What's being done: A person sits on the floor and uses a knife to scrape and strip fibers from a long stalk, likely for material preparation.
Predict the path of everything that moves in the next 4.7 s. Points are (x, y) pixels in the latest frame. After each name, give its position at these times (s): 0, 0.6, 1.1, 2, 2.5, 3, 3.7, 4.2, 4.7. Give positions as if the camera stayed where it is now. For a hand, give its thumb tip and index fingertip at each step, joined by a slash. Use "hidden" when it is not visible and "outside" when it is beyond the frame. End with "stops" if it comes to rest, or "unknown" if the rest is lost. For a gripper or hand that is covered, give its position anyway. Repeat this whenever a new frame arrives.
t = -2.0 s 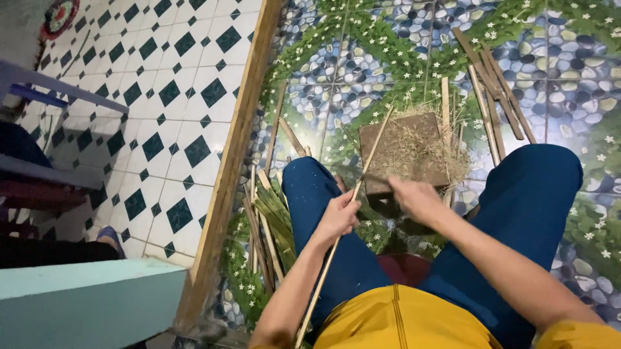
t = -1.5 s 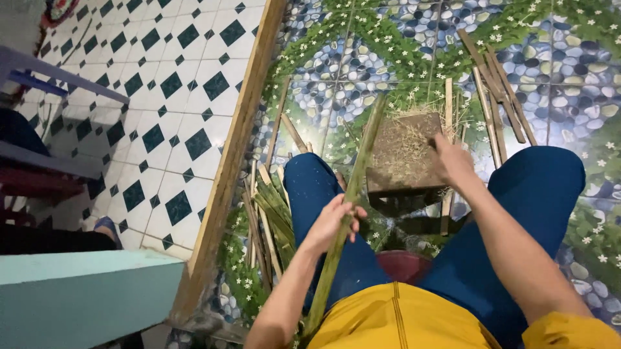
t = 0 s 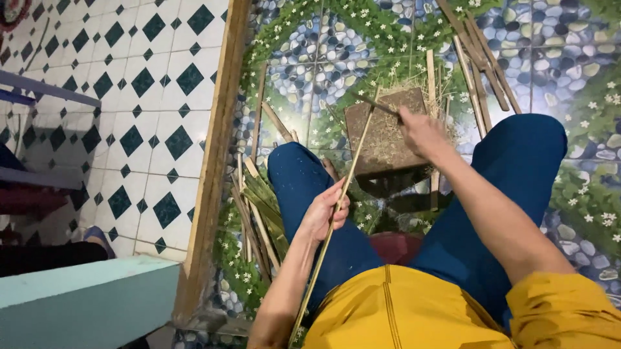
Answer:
dark-bladed knife: (390, 112) (363, 168) (378, 120) (377, 139) (407, 105) (385, 131) (392, 120) (361, 179) (399, 121)
right hand: (401, 129)/(401, 121) (382, 179)/(373, 166) (389, 136)/(384, 127) (388, 160)/(386, 147) (411, 126)/(415, 120) (394, 154)/(388, 140) (398, 138)/(396, 130) (384, 187)/(370, 173) (404, 144)/(402, 130)

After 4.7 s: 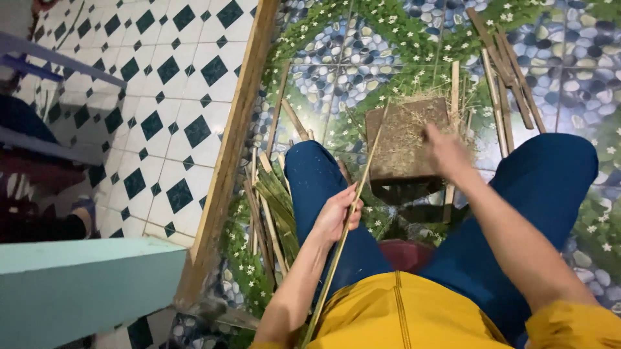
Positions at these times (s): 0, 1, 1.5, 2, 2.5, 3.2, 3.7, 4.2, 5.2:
dark-bladed knife: (421, 129) (434, 128) (425, 142) (432, 144) hidden hidden hidden (577, 113) (405, 198)
long split bamboo strip: (347, 222) (279, 254) (297, 260) hidden hidden hidden hidden hidden hidden
pale split bamboo strip: (454, 131) (454, 131) (454, 131) (454, 131) (454, 131) (454, 131) (467, 118) (532, 74) (379, 155)
left hand: (354, 195)/(359, 185) (273, 199)/(276, 185) (298, 241)/(289, 237) (284, 178)/(275, 174) (373, 121)/(368, 112) (394, 120)/(392, 119) (392, 122)/(388, 120) (388, 128)/(385, 122) (384, 130)/(389, 137)
right hand: (425, 152)/(424, 138) (436, 143)/(436, 139) (426, 155)/(430, 151) (428, 153)/(429, 145) (489, 162)/(505, 160) (489, 203)/(486, 207) (493, 167)/(506, 167) (580, 142)/(592, 131) (398, 217)/(401, 215)

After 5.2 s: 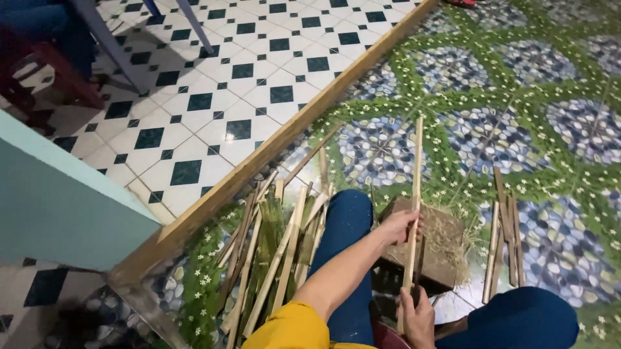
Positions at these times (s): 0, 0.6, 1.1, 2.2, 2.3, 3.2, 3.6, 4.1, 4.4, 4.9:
dark-bladed knife: (417, 276) (460, 255) (424, 255) (436, 238) (418, 252) (429, 240) (443, 237) (437, 240) (432, 238) (449, 232)
pale split bamboo strip: (413, 228) (395, 235) (376, 274) (375, 272) (375, 272) (378, 269) (375, 272) (377, 268) stops
left hand: (421, 211)/(422, 219) (405, 224)/(411, 228) (389, 262)/(396, 269) (384, 268)/(386, 270) (385, 269)/(386, 269) (385, 266)/(385, 264) (385, 265)/(388, 270) (387, 260)/(394, 266) (383, 260)/(391, 266) (385, 255)/(392, 267)
right hand: (405, 289)/(405, 289) (449, 263)/(458, 260) (428, 272)/(431, 271) (437, 256)/(440, 250) (426, 270)/(423, 260) (437, 254)/(439, 254) (446, 254)/(451, 244) (441, 257)/(442, 254) (435, 252)/(435, 251) (450, 249)/(451, 250)

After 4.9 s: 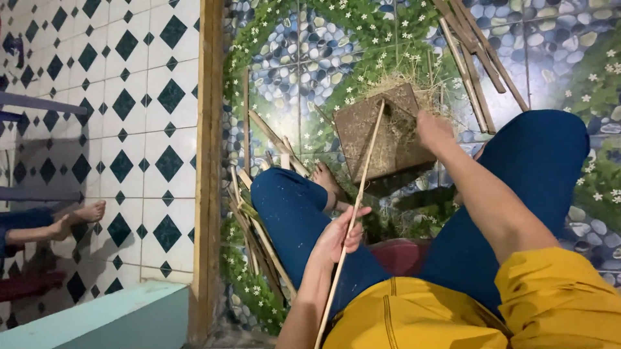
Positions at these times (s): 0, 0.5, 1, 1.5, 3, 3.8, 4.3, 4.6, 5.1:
dark-bladed knife: (408, 115) (386, 168) (394, 132) (393, 133) (393, 131) (387, 156) (385, 156) (378, 178) (385, 148)
left hand: (353, 208)/(370, 209) (357, 203)/(369, 203) (356, 204)/(368, 202) (356, 205)/(366, 200) (351, 205)/(359, 212) (350, 205)/(363, 207) (347, 205)/(360, 201) stops
right hand: (420, 133)/(423, 131) (400, 177)/(394, 170) (404, 146)/(400, 141) (404, 154)/(405, 147) (409, 149)/(409, 143) (401, 172)/(401, 167) (404, 173)/(399, 163) (396, 194)/(390, 178) (393, 163)/(397, 159)

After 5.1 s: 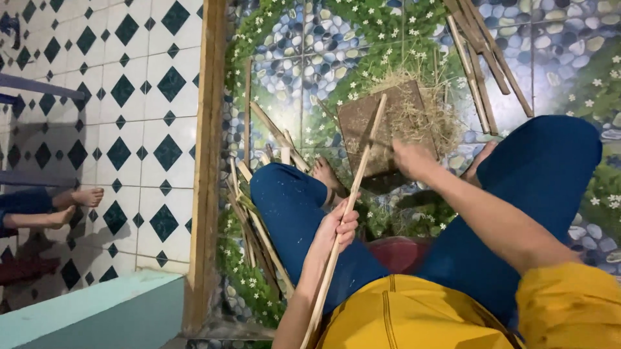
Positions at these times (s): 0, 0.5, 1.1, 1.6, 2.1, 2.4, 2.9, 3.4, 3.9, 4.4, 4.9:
dark-bladed knife: (385, 144) (401, 120) (400, 124) (387, 179) (383, 178) (385, 169) (378, 177) (376, 183) (388, 157) (401, 146) (385, 169)
pale split bamboo strip: (345, 219) (344, 218) (379, 172) (372, 154) (371, 154) stops
left hand: (347, 203)/(359, 194) (352, 200)/(365, 196) (375, 190)/(384, 192) (364, 181)/(372, 185) (365, 181)/(372, 189) (362, 181)/(370, 190) (361, 183)/(370, 190) (361, 186)/(369, 192) (362, 185)/(371, 194) (370, 193)/(372, 193) (370, 192)/(375, 189)
right hand: (393, 160)/(397, 156) (403, 139)/(412, 139) (386, 145)/(390, 145) (403, 193)/(401, 188) (396, 194)/(396, 188) (393, 176)/(396, 182) (397, 191)/(389, 178) (391, 199)/(387, 191) (397, 174)/(394, 165) (415, 164)/(415, 160) (402, 180)/(398, 178)

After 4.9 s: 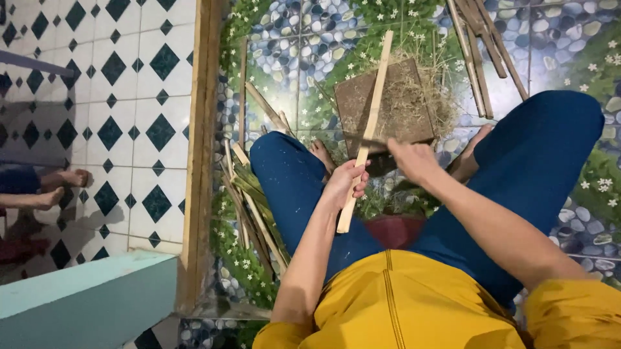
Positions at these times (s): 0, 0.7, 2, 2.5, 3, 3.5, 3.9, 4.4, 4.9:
dark-bladed knife: (380, 144) (390, 130) (395, 129) (377, 143) (387, 124) (379, 156) (372, 164) (381, 140) (377, 146)
left hand: (365, 166)/(370, 163) (355, 164)/(358, 161) (362, 169)/(357, 160) (369, 172)/(361, 168) (366, 174)/(360, 170) (355, 168)/(359, 165) (355, 169)/(359, 166) (354, 167)/(358, 161) (356, 164)/(364, 162)
right hand: (397, 156)/(393, 154) (403, 146)/(402, 143) (407, 143)/(404, 139) (400, 153)/(393, 147) (397, 140)/(399, 138) (397, 167)/(393, 164) (387, 174)/(385, 170) (395, 152)/(391, 146) (392, 160)/(391, 156)

